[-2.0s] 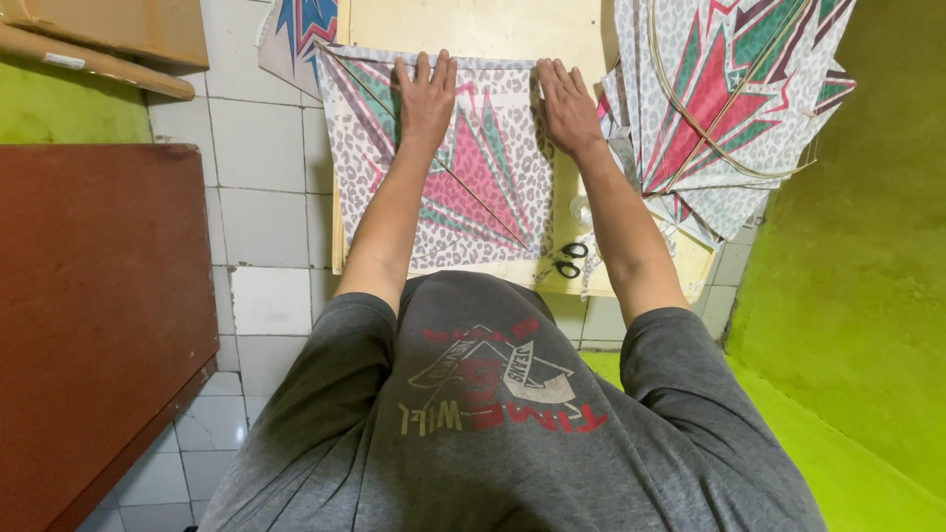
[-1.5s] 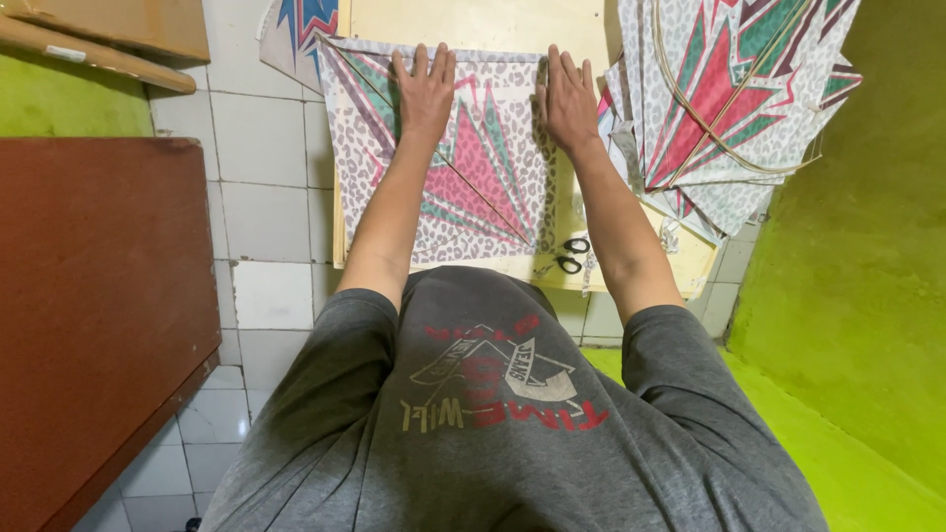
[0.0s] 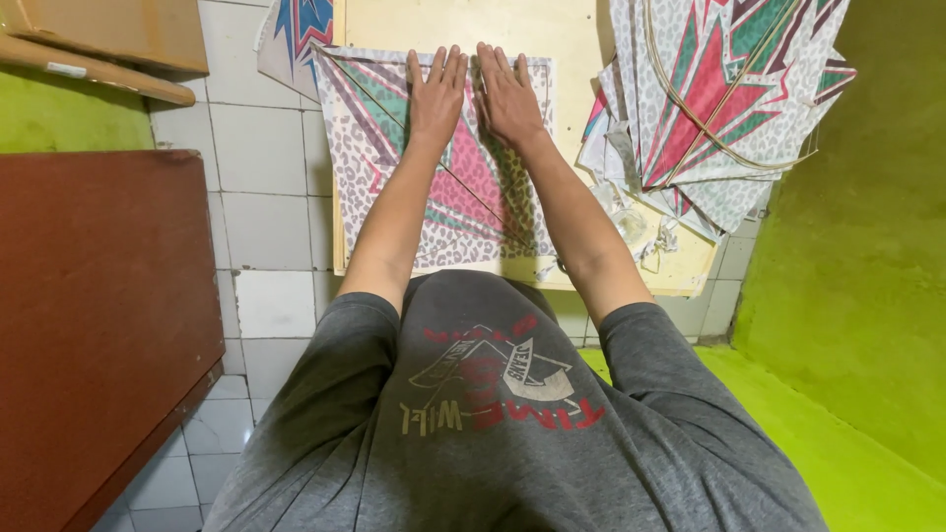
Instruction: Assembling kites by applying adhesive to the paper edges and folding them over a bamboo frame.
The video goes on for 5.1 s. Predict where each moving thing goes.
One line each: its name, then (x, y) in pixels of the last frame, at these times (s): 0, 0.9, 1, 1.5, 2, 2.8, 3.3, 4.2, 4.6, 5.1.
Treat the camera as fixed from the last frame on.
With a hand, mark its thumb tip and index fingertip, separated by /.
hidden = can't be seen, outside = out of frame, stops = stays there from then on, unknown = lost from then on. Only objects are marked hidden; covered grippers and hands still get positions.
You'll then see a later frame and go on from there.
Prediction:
left hand: (447, 106)/(466, 52) (453, 100)/(463, 50) (465, 104)/(462, 52) (448, 96)/(447, 50) (402, 86)/(402, 36) (343, 82)/(367, 32) (375, 89)/(397, 42) (371, 90)/(376, 44) (400, 89)/(406, 40) (420, 86)/(395, 43)
right hand: (473, 86)/(480, 46) (464, 97)/(471, 54) (461, 97)/(466, 55) (459, 95)/(467, 50) (437, 99)/(442, 54) (401, 92)/(401, 42) (426, 86)/(400, 48) (423, 92)/(422, 49) (422, 97)/(426, 51) (432, 99)/(445, 53)

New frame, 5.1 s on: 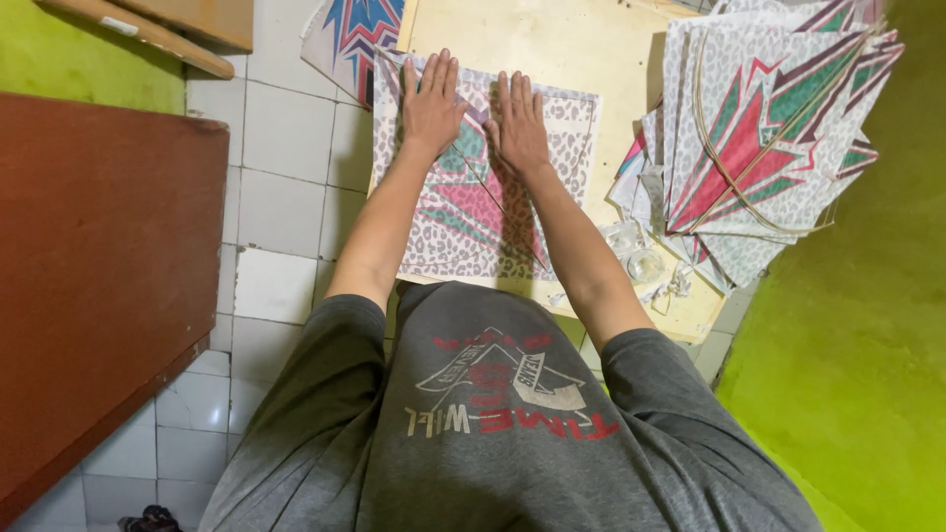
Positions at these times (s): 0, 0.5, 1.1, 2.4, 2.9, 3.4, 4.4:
left hand: (472, 102)/(456, 57) (438, 84)/(406, 47) (384, 46)/(344, 31) (443, 70)/(465, 60) (509, 114)/(507, 71) (496, 109)/(479, 64) (473, 101)/(455, 60)
right hand: (483, 115)/(502, 75) (491, 114)/(512, 75) (504, 118)/(526, 78) (600, 99)/(618, 59) (575, 104)/(591, 52) (517, 118)/(541, 80) (531, 117)/(556, 82)

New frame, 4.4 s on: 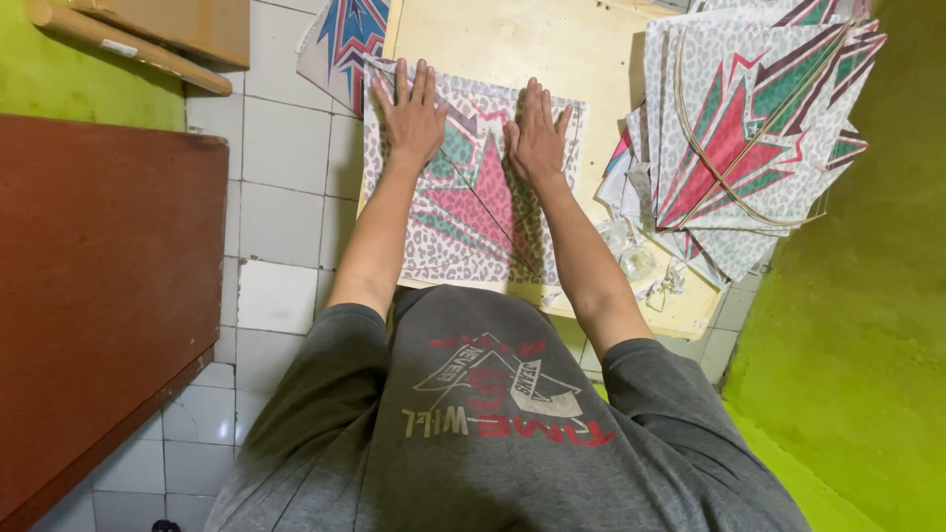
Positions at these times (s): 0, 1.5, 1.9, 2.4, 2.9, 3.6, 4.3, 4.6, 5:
leopard-print kite with pink and green star: (467, 180) (475, 173) (482, 172) (488, 181) (484, 170) (484, 174) (475, 198) stops
clear plastic glue cup: (615, 235) (615, 235) (615, 235) (615, 235) (615, 235) (605, 249) (559, 261) (556, 292) (561, 289)
left hand: (450, 104)/(431, 65) (374, 36)/(364, 24) (439, 78)/(437, 41) (498, 244)/(505, 210) (490, 241)/(496, 237) (493, 262)/(494, 249) (546, 286)/(590, 267) (539, 349)/(598, 334) (537, 351)/(601, 344)
right hand: (508, 118)/(532, 82) (520, 118)/(546, 82) (531, 121)/(561, 85) (529, 132)/(563, 89) (559, 247)/(582, 216) (597, 273)/(657, 234) (553, 337)/(664, 345) (541, 420)/(604, 413) (514, 416)/(570, 355)

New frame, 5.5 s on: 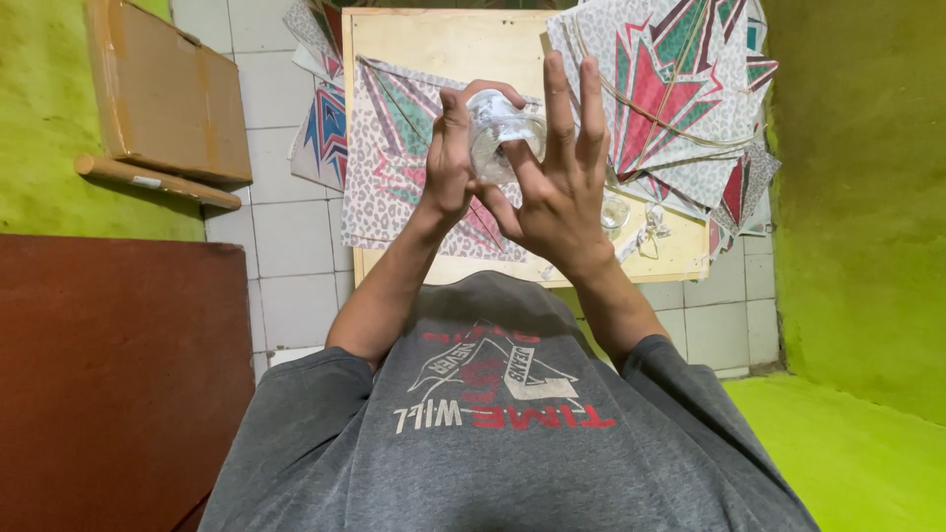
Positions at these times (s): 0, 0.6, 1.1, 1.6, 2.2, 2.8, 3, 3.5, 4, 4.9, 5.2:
clear plastic glue cup: (503, 139) (488, 112) (490, 128) (490, 127) (502, 128) (490, 150) (483, 160) (484, 153) (521, 125) (572, 182) (570, 187)
left hand: (444, 89)/(519, 109) (415, 67)/(499, 101) (425, 44)/(430, 129) (440, 46)/(441, 133) (445, 51)/(448, 118) (419, 78)/(491, 131) (404, 96)/(482, 135) (410, 95)/(488, 115) (463, 92)/(537, 112) (458, 235)/(450, 225) (443, 224)/(440, 204)
right hand: (469, 172)/(509, 148) (449, 143)/(473, 97) (446, 209)/(482, 108) (445, 210)/(503, 128) (451, 195)/(512, 143) (436, 203)/(483, 154) (423, 216)/(490, 178) (427, 215)/(480, 183) (691, 164)/(638, 101) (556, 182)/(587, 136) (556, 186)/(582, 144)

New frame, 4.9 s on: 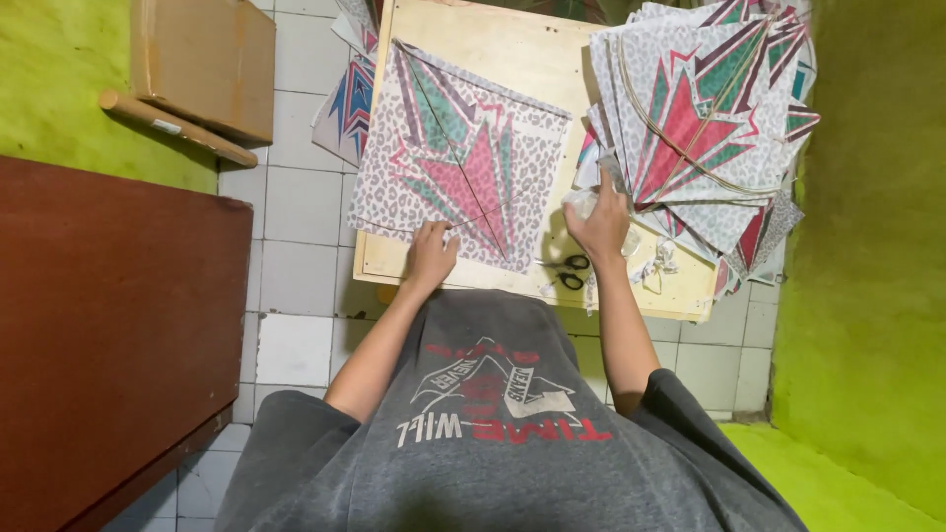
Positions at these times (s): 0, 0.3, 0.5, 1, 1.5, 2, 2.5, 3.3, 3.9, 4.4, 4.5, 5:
leopard-print kite with pink and green star: (458, 163) (456, 162) (455, 161) (455, 156) (451, 154) (451, 156) (452, 155) (457, 159) (447, 167) (440, 183) (439, 183) (442, 176)
left hand: (457, 241)/(451, 230) (445, 227)/(446, 207) (456, 205)/(460, 183) (469, 225)/(472, 194) (464, 208)/(468, 185) (452, 149)/(436, 112) (449, 142)/(435, 114) (368, 150)/(362, 148) (355, 183)/(353, 178) (352, 209)/(350, 205) (353, 211)/(351, 207) (365, 220)/(363, 216)
right hand: (564, 207)/(602, 167) (565, 209)/(598, 172) (566, 212)/(597, 175) (560, 208)/(592, 173) (560, 199)/(589, 166) (558, 196)/(586, 162) (558, 199)/(585, 163) (559, 205)/(589, 157) (486, 219)/(494, 180) (469, 210)/(465, 177) (470, 211)/(467, 174) (477, 190)/(482, 152)

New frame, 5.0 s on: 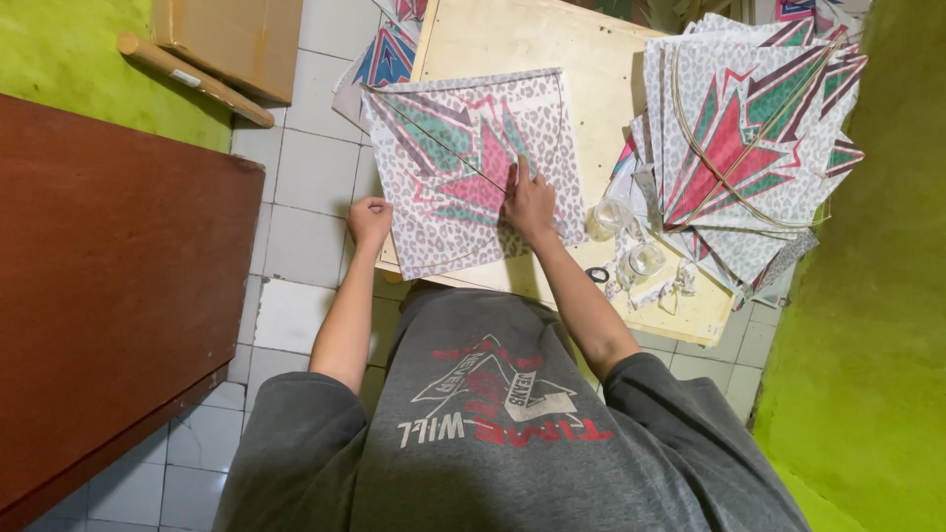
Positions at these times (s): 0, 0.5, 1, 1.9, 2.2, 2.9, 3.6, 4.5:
clear plastic glue cup: (606, 220) (606, 220) (607, 217) (622, 227) stops
left hand: (389, 208)/(387, 203) (396, 211)/(393, 207) (396, 214)/(393, 209) (398, 226)/(394, 224) (403, 203)/(402, 193) (489, 177)/(487, 178) (477, 186)/(482, 175) (474, 192)/(477, 179)
right hand: (508, 191)/(520, 153) (523, 189)/(537, 151) (588, 226)/(625, 187) (613, 233)/(650, 194) (614, 230)/(650, 194) (602, 234)/(650, 194) (553, 208)/(565, 170) (524, 190)/(533, 165)

